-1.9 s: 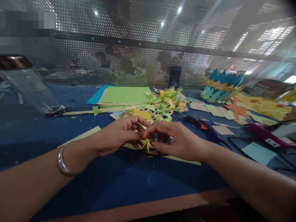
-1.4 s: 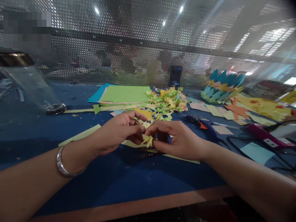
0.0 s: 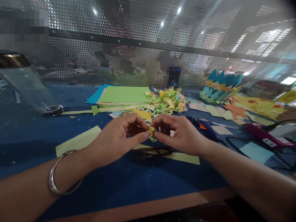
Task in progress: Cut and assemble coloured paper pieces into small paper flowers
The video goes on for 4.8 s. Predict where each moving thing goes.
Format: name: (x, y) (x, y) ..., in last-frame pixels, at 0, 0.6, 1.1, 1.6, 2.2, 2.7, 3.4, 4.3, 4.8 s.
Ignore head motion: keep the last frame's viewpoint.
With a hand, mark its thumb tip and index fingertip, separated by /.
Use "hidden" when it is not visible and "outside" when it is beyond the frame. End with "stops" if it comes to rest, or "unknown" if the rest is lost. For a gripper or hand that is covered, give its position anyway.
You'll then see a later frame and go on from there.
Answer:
left hand: (151, 134)/(148, 131) (145, 131)/(146, 131) (147, 134)/(147, 134) (146, 133)/(145, 137) (143, 133)/(147, 133) (143, 133)/(145, 135) (141, 137)/(144, 138) (141, 135)/(145, 136) (143, 133)/(145, 135)

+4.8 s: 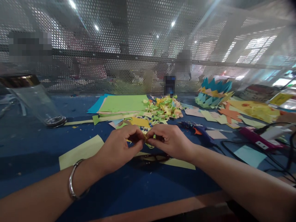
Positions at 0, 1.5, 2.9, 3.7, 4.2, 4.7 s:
small yellow paper flower: (145, 138) (146, 137) (145, 136) (145, 136) (146, 136) (139, 133)
left hand: (141, 141)/(143, 143) (142, 140)/(144, 141) (141, 139)/(143, 140) (142, 139)/(144, 141) (142, 139)/(145, 141) (136, 133)/(134, 134)
right hand: (149, 140)/(148, 142) (150, 139)/(147, 141) (149, 137)/(147, 140) (149, 138)/(147, 140) (150, 138)/(147, 140) (165, 129)/(166, 131)

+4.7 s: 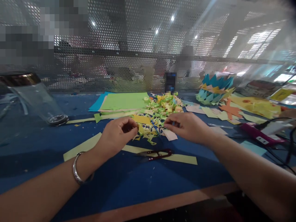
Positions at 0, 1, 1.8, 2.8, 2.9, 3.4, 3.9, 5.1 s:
small yellow paper flower: (141, 129) (141, 128) (147, 129) (149, 132) (149, 132) (149, 133) (149, 134) (136, 120)
blue hot glue gun: (205, 123) (211, 120) (191, 124) (188, 136) (188, 136) (188, 136) (187, 134) (194, 124)
left hand: (138, 129)/(137, 130) (141, 129)/(139, 127) (145, 131)/(143, 130) (145, 136)/(145, 138) (145, 136)/(145, 138) (145, 136)/(146, 138) (145, 137)/(146, 138) (134, 120)/(132, 119)
right hand: (167, 125)/(167, 127) (211, 124)/(213, 129) (189, 136)/(190, 142) (182, 146)/(187, 154) (182, 145)/(187, 154) (182, 146)/(184, 153) (182, 146)/(194, 156) (194, 118)/(200, 121)

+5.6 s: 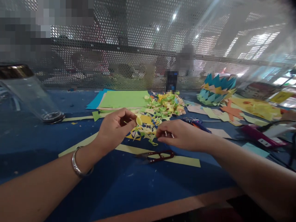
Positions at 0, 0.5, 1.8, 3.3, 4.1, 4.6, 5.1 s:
small yellow paper flower: (139, 121) (141, 123) (147, 129) (151, 127) (152, 128) (150, 127) (159, 117)
left hand: (138, 122)/(135, 120) (139, 123)/(137, 122) (144, 128)/(143, 128) (145, 133)/(147, 134) (145, 132)/(147, 134) (144, 126)/(144, 126) (141, 122)/(138, 124)
right hand: (161, 139)/(160, 140) (161, 142)/(161, 147) (160, 131)/(158, 132) (158, 130)/(158, 130) (158, 132)/(158, 129) (155, 131)/(157, 128) (163, 117)/(165, 120)

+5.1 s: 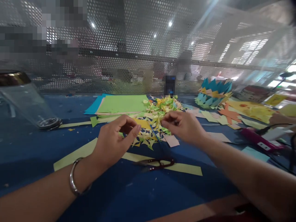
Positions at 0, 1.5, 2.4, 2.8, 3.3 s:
pale yellow-green paper rectangle: (76, 155) (76, 155) (76, 155) (76, 155) (80, 164)
left hand: (140, 128)/(137, 130) (120, 130)/(119, 130) (129, 162)/(128, 156) (124, 164)/(122, 165) (91, 146)/(88, 141)
right hand: (162, 122)/(164, 125) (162, 140)/(164, 142) (159, 157)/(163, 156) (163, 158)/(165, 160) (162, 159)/(167, 160)

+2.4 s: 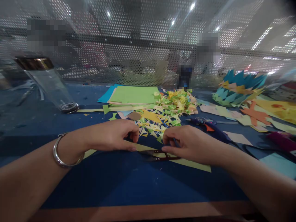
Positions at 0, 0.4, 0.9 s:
pale yellow-green paper rectangle: (90, 152) (90, 152) (93, 144)
left hand: (136, 148)/(135, 143) (131, 149)/(129, 150) (102, 130)/(99, 125)

